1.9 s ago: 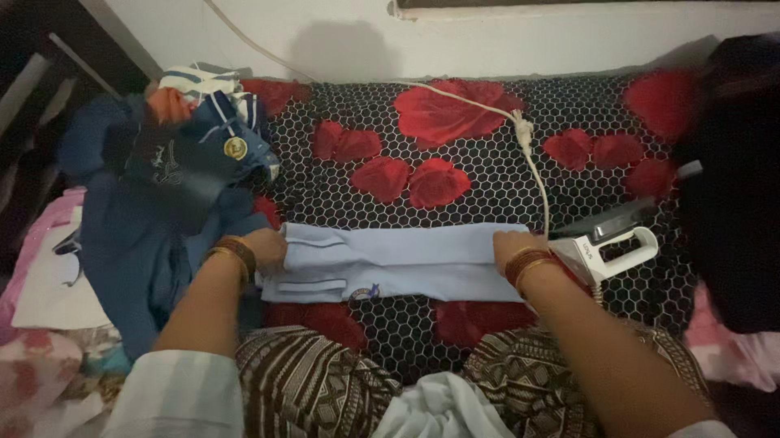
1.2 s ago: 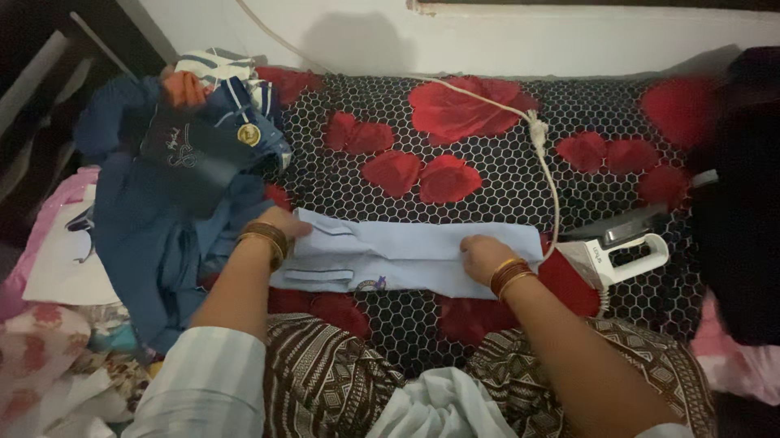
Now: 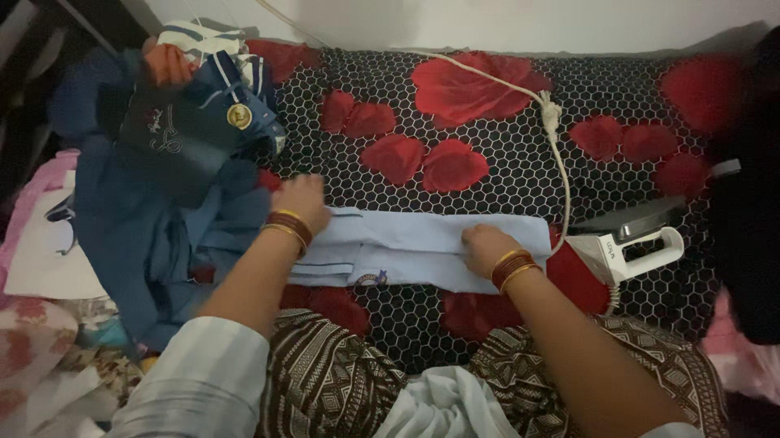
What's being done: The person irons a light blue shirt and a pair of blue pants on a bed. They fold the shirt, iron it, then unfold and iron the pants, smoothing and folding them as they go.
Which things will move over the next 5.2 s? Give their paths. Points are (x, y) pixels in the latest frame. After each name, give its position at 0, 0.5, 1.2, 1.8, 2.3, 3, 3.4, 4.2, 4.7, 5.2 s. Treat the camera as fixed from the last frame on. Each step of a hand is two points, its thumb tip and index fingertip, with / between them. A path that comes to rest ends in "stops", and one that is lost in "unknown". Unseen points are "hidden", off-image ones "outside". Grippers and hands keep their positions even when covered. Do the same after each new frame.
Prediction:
light blue shirt: (411, 249) (408, 249) (410, 249) (411, 249) (411, 250) (438, 210) (417, 198) (429, 194) (427, 198) (422, 205)
left hand: (323, 209)/(316, 183) (362, 268)/(362, 219) (342, 214)/(348, 195) (318, 208)/(316, 210) (319, 231)/(316, 204) (321, 207)/(316, 199) (319, 193)/(311, 164) (334, 222)/(322, 232) (328, 221)/(325, 220) (405, 256)/(409, 215)
right hand: (473, 256)/(468, 243) (474, 251)/(468, 243) (512, 219)/(504, 207) (526, 220)/(535, 215) (523, 227)/(537, 207) (588, 171)/(603, 141) (495, 163)/(506, 128) (373, 218)/(371, 212) (410, 229)/(405, 219) (548, 231)/(546, 222)

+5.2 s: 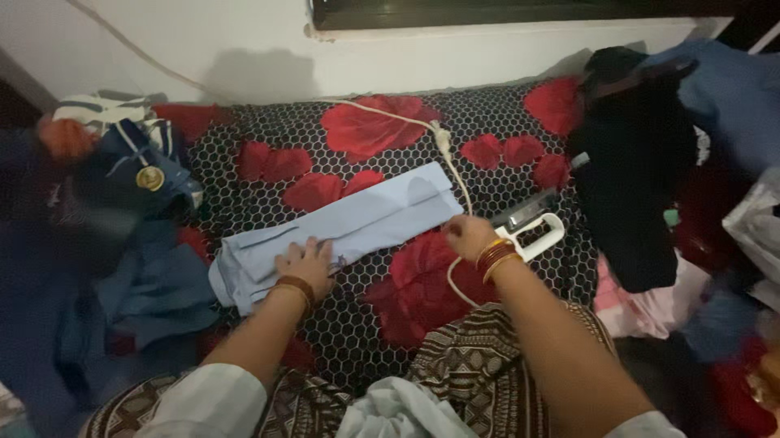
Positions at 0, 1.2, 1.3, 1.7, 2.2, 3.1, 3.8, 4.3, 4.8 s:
white electric iron: (528, 227) (528, 227) (528, 227) (528, 227) (524, 229) (477, 198) (356, 243) (350, 245) (366, 241)
left hand: (331, 284)/(328, 245) (330, 279)/(336, 273) (330, 281)/(335, 270) (368, 305)/(365, 264) (384, 309)/(368, 267) (324, 245)/(319, 244) (319, 255)/(297, 233) stops
right hand: (448, 236)/(447, 228) (442, 224)/(442, 225) (442, 229)/(442, 229) (491, 212)/(497, 210) (531, 243)/(532, 251) (477, 197)/(480, 200) (341, 230)/(353, 238) (339, 224)/(348, 221) (354, 222)/(366, 220)

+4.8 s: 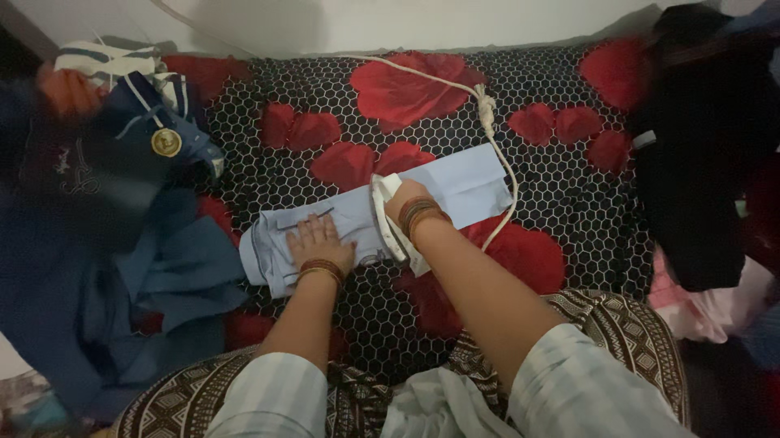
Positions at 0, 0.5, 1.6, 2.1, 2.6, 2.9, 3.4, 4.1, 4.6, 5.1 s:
white electric iron: (397, 223) (417, 218) (490, 196) (539, 218) (572, 177) (627, 179) (598, 181) (574, 190) stops
left hand: (352, 240)/(325, 215) (353, 241)/(324, 215) (352, 243)/(324, 217) (352, 248)/(324, 222) (399, 250)/(386, 220) (460, 254)/(449, 218) (458, 251)/(450, 215) (419, 268)/(403, 228) (425, 237)/(409, 202) (426, 237)/(412, 203)
right hand: (387, 202)/(399, 200) (412, 198)/(423, 197) (491, 180)/(504, 178) (540, 197)/(548, 205) (574, 173)/(582, 167) (588, 181)/(598, 168) (560, 171)/(561, 166) (517, 192)/(536, 175) (482, 201)/(496, 188) (473, 180)/(497, 182)

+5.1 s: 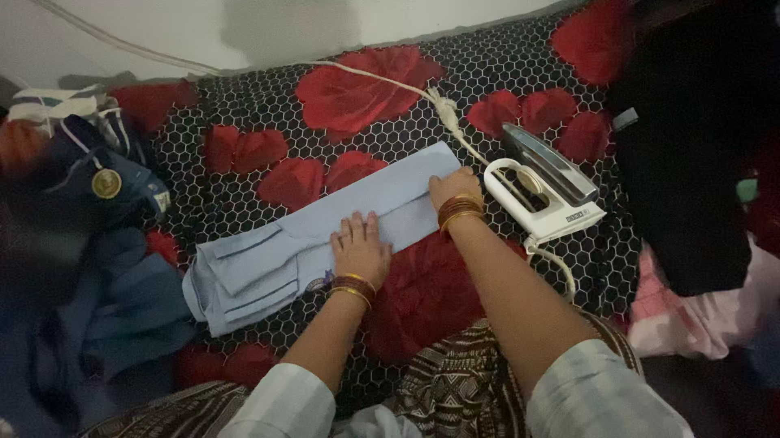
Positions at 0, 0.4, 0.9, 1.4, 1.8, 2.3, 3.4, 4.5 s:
light blue shirt: (327, 234) (320, 233) (323, 241) (271, 250) (289, 246) (284, 247) (321, 245) (336, 238)
left hand: (387, 247)/(368, 213) (381, 237)/(357, 209) (296, 192)/(316, 196) (182, 223)/(216, 232) (222, 243)/(214, 250) (211, 230)/(209, 242) (261, 227)/(244, 236) (272, 230)/(268, 228)
right hand: (434, 180)/(464, 178) (426, 173)/(443, 165) (347, 183)/(358, 166) (200, 259)/(198, 240) (234, 253)/(234, 246) (335, 207)/(349, 203) (361, 229)/(365, 205) (273, 269)/(294, 258)

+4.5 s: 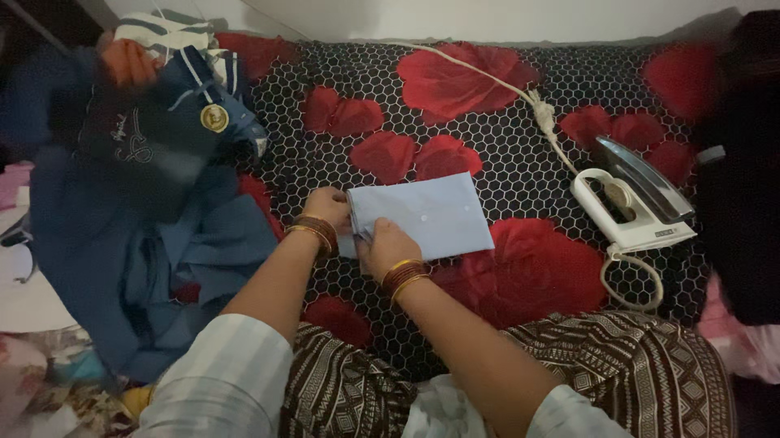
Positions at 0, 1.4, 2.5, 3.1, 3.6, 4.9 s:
white electric iron: (634, 200) (634, 200) (634, 200) (657, 209) (517, 214) (460, 208)
left hand: (352, 202)/(344, 200) (373, 193)/(368, 167) (410, 246)/(388, 195) (424, 258)/(410, 213) (421, 256)/(403, 212) (415, 253)/(398, 213)
right hand: (360, 238)/(379, 232) (409, 209)/(412, 203) (473, 216)/(507, 180) (587, 219)/(602, 204) (512, 198)/(524, 192) (455, 189)/(464, 187)

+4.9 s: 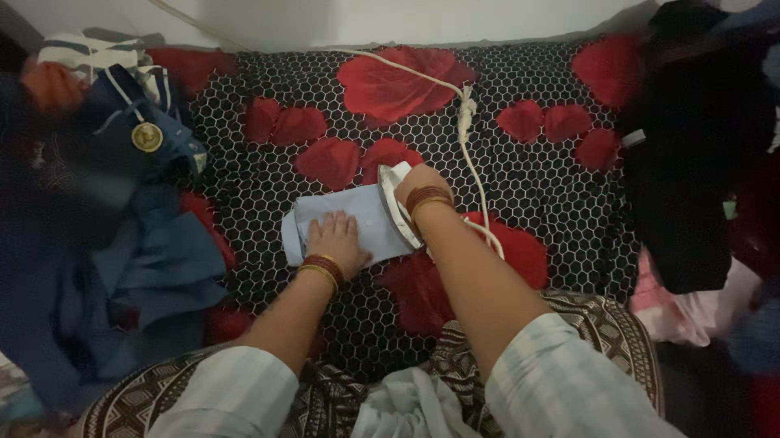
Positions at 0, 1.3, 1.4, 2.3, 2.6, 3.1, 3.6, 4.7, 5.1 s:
light blue shirt: (360, 223) (351, 218) (348, 219) (347, 220) (362, 223) (386, 212) (384, 215) (366, 231) (375, 223)
white electric iron: (402, 207) (387, 226) (381, 223) (389, 249) (362, 247) (328, 233) (329, 228) (439, 246) (474, 228)
left hand: (369, 253)/(350, 214) (343, 262)/(339, 238) (343, 262)/(338, 237) (345, 264)/(331, 239) (304, 223)/(273, 192) (292, 206)/(248, 182) (294, 211)/(258, 183) (359, 279)/(362, 230) (361, 253)/(366, 226)
right hand: (402, 187)/(413, 185) (384, 202)/(398, 201) (375, 195)/(391, 197) (383, 218)/(395, 215) (368, 218)/(381, 219) (328, 204)/(341, 203) (332, 203)/(343, 200) (447, 214)/(459, 215) (479, 208)/(480, 210)

